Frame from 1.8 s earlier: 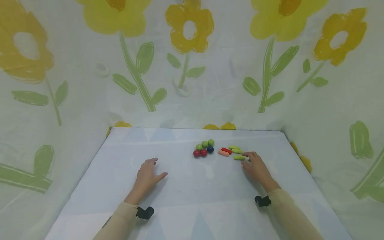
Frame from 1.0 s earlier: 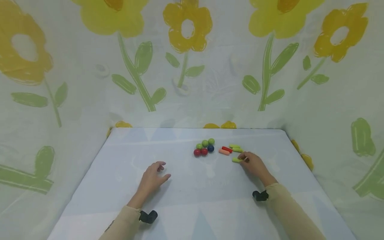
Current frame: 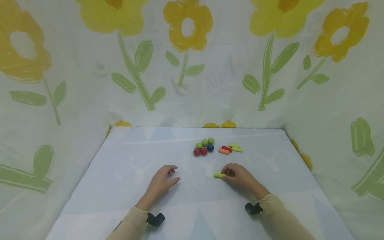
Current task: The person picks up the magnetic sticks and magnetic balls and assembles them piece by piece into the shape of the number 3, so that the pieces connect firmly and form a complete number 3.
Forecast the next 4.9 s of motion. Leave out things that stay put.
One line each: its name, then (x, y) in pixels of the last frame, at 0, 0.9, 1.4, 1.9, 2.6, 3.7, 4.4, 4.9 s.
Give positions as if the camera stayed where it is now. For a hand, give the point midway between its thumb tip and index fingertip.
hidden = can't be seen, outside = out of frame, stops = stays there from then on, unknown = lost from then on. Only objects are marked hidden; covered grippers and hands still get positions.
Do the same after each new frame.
lime green magnetic stick: (220, 175) (205, 183) stops
red magnetic ball: (203, 151) (203, 151) (203, 151) (203, 151) (203, 151) (203, 151) (206, 156) (210, 166)
left hand: (177, 175) (196, 183) (198, 184) (199, 186) stops
right hand: (222, 178) (207, 184) (206, 185) (206, 185) (210, 174) (203, 152) (205, 157) (210, 168)

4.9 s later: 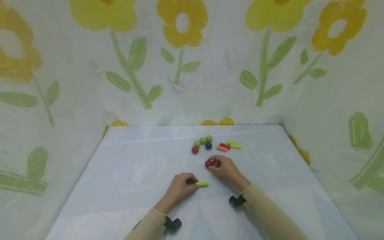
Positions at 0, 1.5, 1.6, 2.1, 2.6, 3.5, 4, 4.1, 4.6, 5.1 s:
red magnetic ball: (208, 164) (211, 180) stops
left hand: (197, 186) (196, 182) (196, 182) (196, 182) (196, 182) (188, 169) (186, 157) (187, 156) (189, 152) (192, 150)
right hand: (208, 166) (210, 181) stops

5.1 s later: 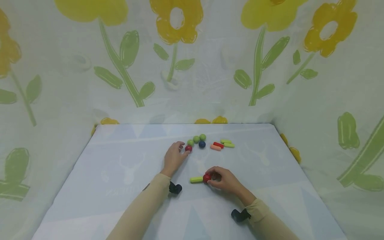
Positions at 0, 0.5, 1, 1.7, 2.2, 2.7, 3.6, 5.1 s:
red magnetic ball: (188, 149) (188, 148) (187, 151) (185, 161) (185, 171) (187, 178) (187, 178) hidden
left hand: (186, 149) (188, 149) (187, 152) (184, 162) (184, 172) (186, 179) (187, 178) (206, 178)

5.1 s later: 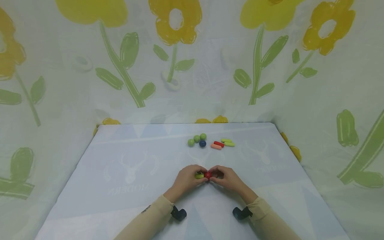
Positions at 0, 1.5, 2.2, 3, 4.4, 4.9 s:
peach magnetic stick: (216, 147) (215, 148) (215, 158) (210, 166) (207, 166) (206, 166)
right hand: (208, 177) (213, 149) (212, 156) (208, 165) stops

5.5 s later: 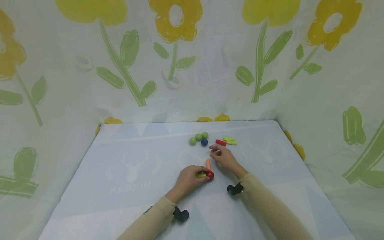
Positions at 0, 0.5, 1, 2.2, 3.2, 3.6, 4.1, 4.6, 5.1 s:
dark blue magnetic ball: (204, 142) (204, 142) (205, 146) (207, 157) stops
right hand: (209, 152) (205, 145) (203, 146) (206, 156) (208, 154) (218, 146) (220, 144) (218, 143) (217, 148)

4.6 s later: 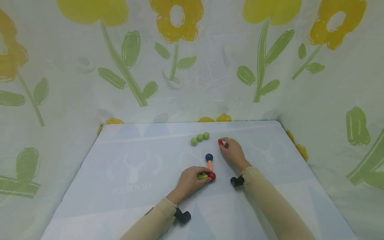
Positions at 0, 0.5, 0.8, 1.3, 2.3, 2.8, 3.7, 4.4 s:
red magnetic stick: (221, 143) (220, 147) (219, 150) (212, 147) (208, 149) stops
right hand: (220, 143) (219, 148) (218, 152) (211, 148) (207, 148) (207, 148) (208, 137) (205, 138)

